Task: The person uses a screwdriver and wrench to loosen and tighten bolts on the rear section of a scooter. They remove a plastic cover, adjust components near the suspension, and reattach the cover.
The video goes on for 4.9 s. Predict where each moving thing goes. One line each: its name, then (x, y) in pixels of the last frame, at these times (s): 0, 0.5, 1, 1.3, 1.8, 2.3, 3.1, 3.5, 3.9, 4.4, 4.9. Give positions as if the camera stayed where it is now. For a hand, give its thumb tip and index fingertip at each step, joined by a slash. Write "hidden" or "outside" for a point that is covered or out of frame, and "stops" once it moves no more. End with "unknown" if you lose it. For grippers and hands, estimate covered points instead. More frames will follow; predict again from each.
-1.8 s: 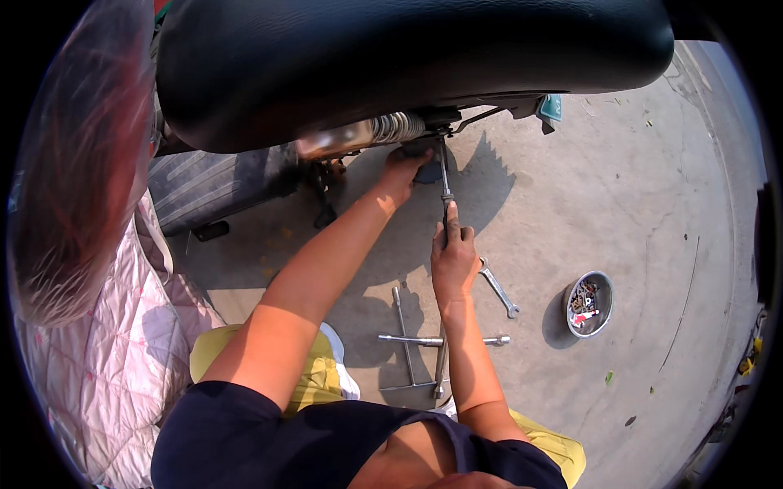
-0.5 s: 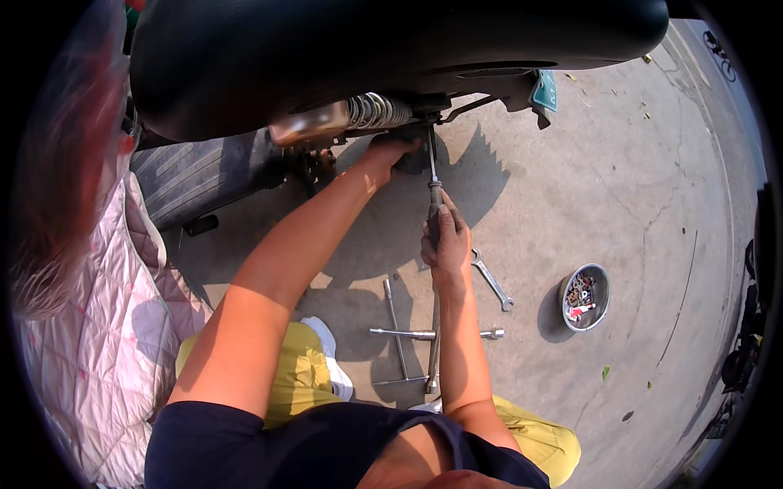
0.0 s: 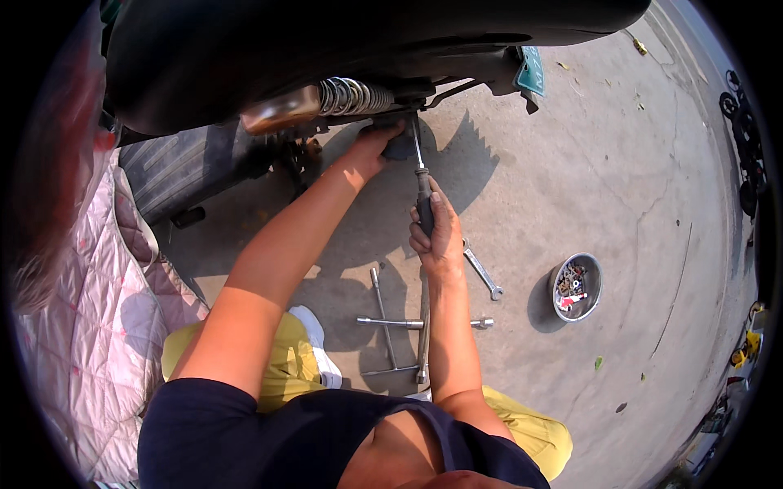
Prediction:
black-handled screwdriver: (422, 174) (414, 178) (411, 128) (413, 144) (412, 155) (415, 160) (415, 151) (414, 149) (417, 149) (410, 147) (411, 144)
left hand: (401, 123)/(403, 121) (460, 120)/(449, 115) (491, 87)/(478, 73) (499, 83)/(491, 75) (510, 91)/(503, 81) (509, 92)/(499, 80) (508, 94)/(503, 85) (503, 94)/(499, 89) (500, 94)/(493, 87) (496, 94)/(492, 83) (504, 91)/(497, 83)
right hand: (437, 194)/(426, 179) (425, 195)/(415, 181) (420, 191)/(404, 193) (420, 209)/(418, 209) (411, 215)/(411, 211) (416, 211)/(415, 208) (427, 198)/(421, 198) (426, 199)/(428, 192) (429, 191)/(432, 179) (428, 188)/(423, 195) (427, 188)/(417, 188)

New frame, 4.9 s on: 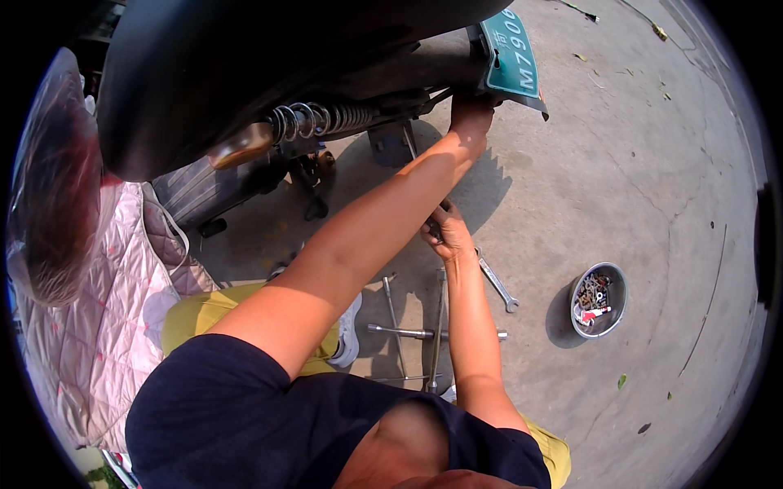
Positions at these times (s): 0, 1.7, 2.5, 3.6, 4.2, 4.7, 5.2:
black-handled screwdriver: (414, 152) (418, 177) stops
left hand: (503, 88)/(497, 81) (427, 168)/(418, 176) (434, 185)/(430, 189) stops
right hand: (431, 197)/(423, 196) (436, 180)/(414, 196) (429, 210)/(424, 212) (433, 197)/(423, 205) (437, 196)/(418, 213) (440, 193)/(421, 209) (438, 196)/(429, 207)

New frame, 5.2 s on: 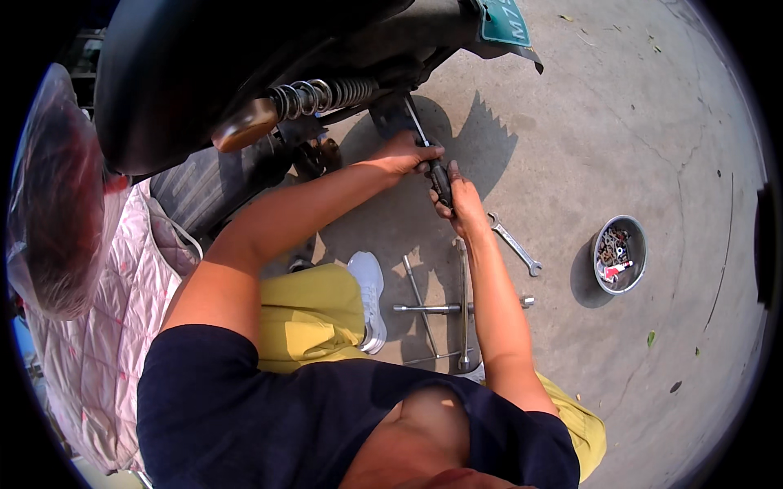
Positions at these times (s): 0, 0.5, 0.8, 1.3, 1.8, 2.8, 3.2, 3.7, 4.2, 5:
black-handled screwdriver: (427, 145) (428, 142) (425, 147) (427, 143) (422, 144) (421, 143) (420, 143) (473, 192) (470, 225) (473, 220)
T-handle socket wrench: (421, 308) (421, 308) (421, 308) (421, 308) (421, 308) (421, 308) (421, 308) (421, 308) (424, 310) (384, 291)
left hand: (443, 151)/(437, 157) (445, 148)/(438, 153) (440, 152)/(432, 158) (442, 148)/(438, 155) (433, 155)/(432, 159) (422, 144)/(430, 150) (424, 147)/(420, 155) (420, 207)/(412, 203) (411, 278)/(414, 277) (361, 260)/(358, 239)
right hand: (447, 165)/(439, 178) (442, 163)/(436, 179) (447, 163)/(426, 186) (433, 172)/(442, 174) (424, 180)/(431, 165) (420, 178)/(431, 161) (418, 176)/(418, 162) (472, 211)/(485, 211) (471, 235)/(490, 233) (469, 239)/(480, 231)

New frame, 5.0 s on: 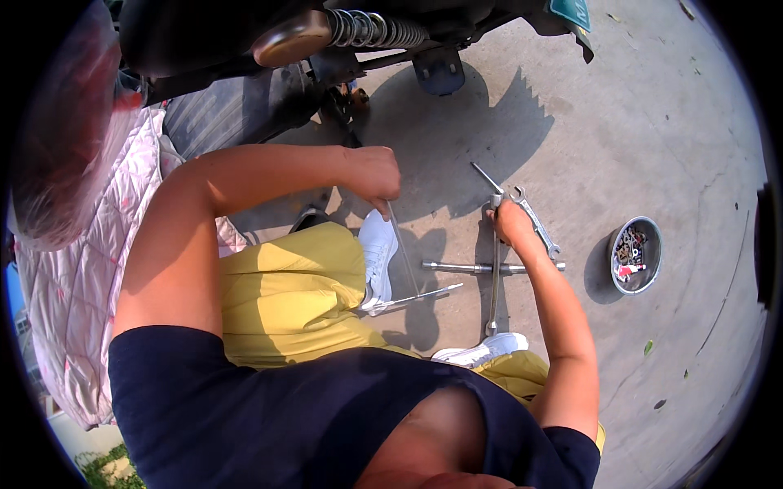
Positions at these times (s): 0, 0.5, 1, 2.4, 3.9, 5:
T-handle socket wrench: (403, 248) (465, 185) (477, 137) (486, 132) stops
left hand: (381, 215)/(380, 192) (421, 161)/(406, 139) (467, 95)/(471, 108) (503, 165)/(502, 185) (508, 156)/(504, 179) (503, 150)/(500, 173)
right hand: (492, 211)/(503, 205) (510, 256)/(498, 215) (485, 218)/(491, 212) (527, 211)/(533, 211) (501, 215)/(509, 204) (500, 212)/(512, 200)

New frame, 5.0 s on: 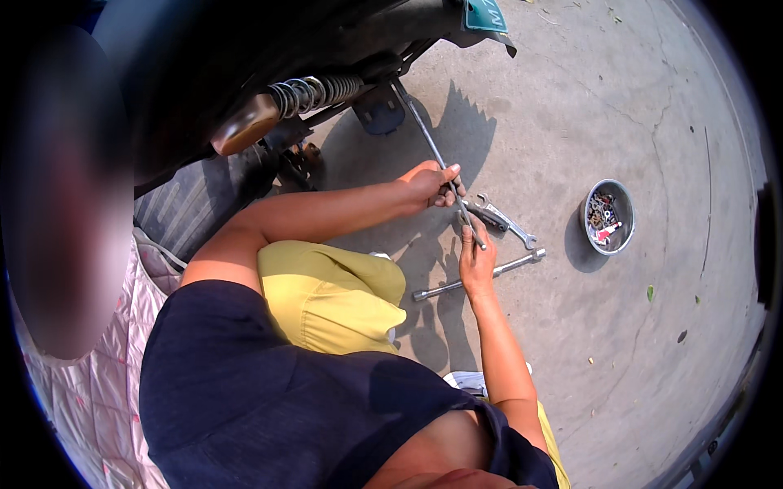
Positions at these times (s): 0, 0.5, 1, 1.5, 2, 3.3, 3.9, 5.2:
left hand: (456, 166)/(459, 189) (454, 163)/(457, 184) (449, 158)/(454, 177) (447, 163)/(443, 176) (440, 199)/(446, 192) (461, 252)/(469, 237) (452, 201)/(439, 178) (478, 227)/(487, 208)
right hand: (469, 224)/(478, 209) (473, 228)/(469, 223) (477, 222)/(487, 212) (465, 203)/(449, 214) (457, 197)/(450, 208) (439, 217)/(441, 216) (458, 212)/(460, 203) (459, 209)/(459, 199)

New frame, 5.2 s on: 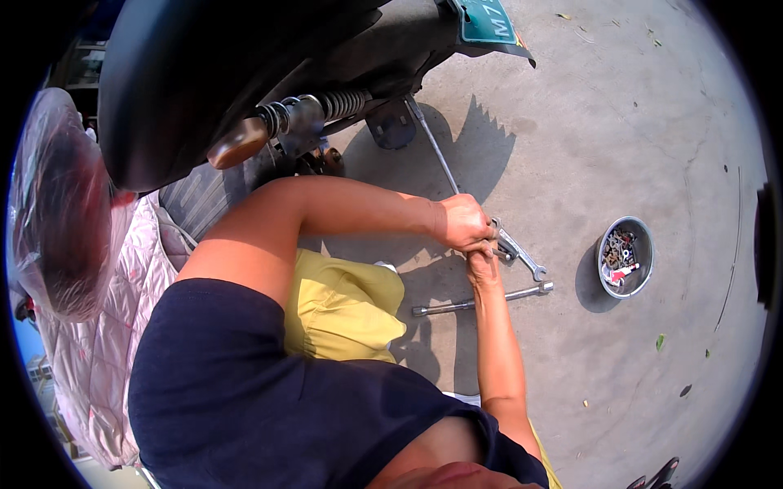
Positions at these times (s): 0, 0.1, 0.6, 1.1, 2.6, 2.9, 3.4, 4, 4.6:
T-handle socket wrench: (443, 164) (445, 162) (418, 182) (410, 182) (420, 179) (420, 181) (418, 178) (414, 180) (409, 183)
left hand: (483, 252)/(496, 233) (484, 253)/(494, 232) (426, 215)/(416, 199) (425, 218)/(423, 221) (433, 192)/(436, 206) (431, 189)/(436, 205) (429, 187)/(430, 200) (424, 182)/(426, 196) (417, 178)/(421, 199)
right hand: (468, 230)/(471, 220) (468, 228)/(470, 219) (439, 238)/(443, 224) (449, 225)/(424, 234) (454, 252)/(454, 247) (444, 253)/(446, 245) (457, 248)/(438, 250) (445, 247)/(436, 245) (451, 226)/(429, 240)

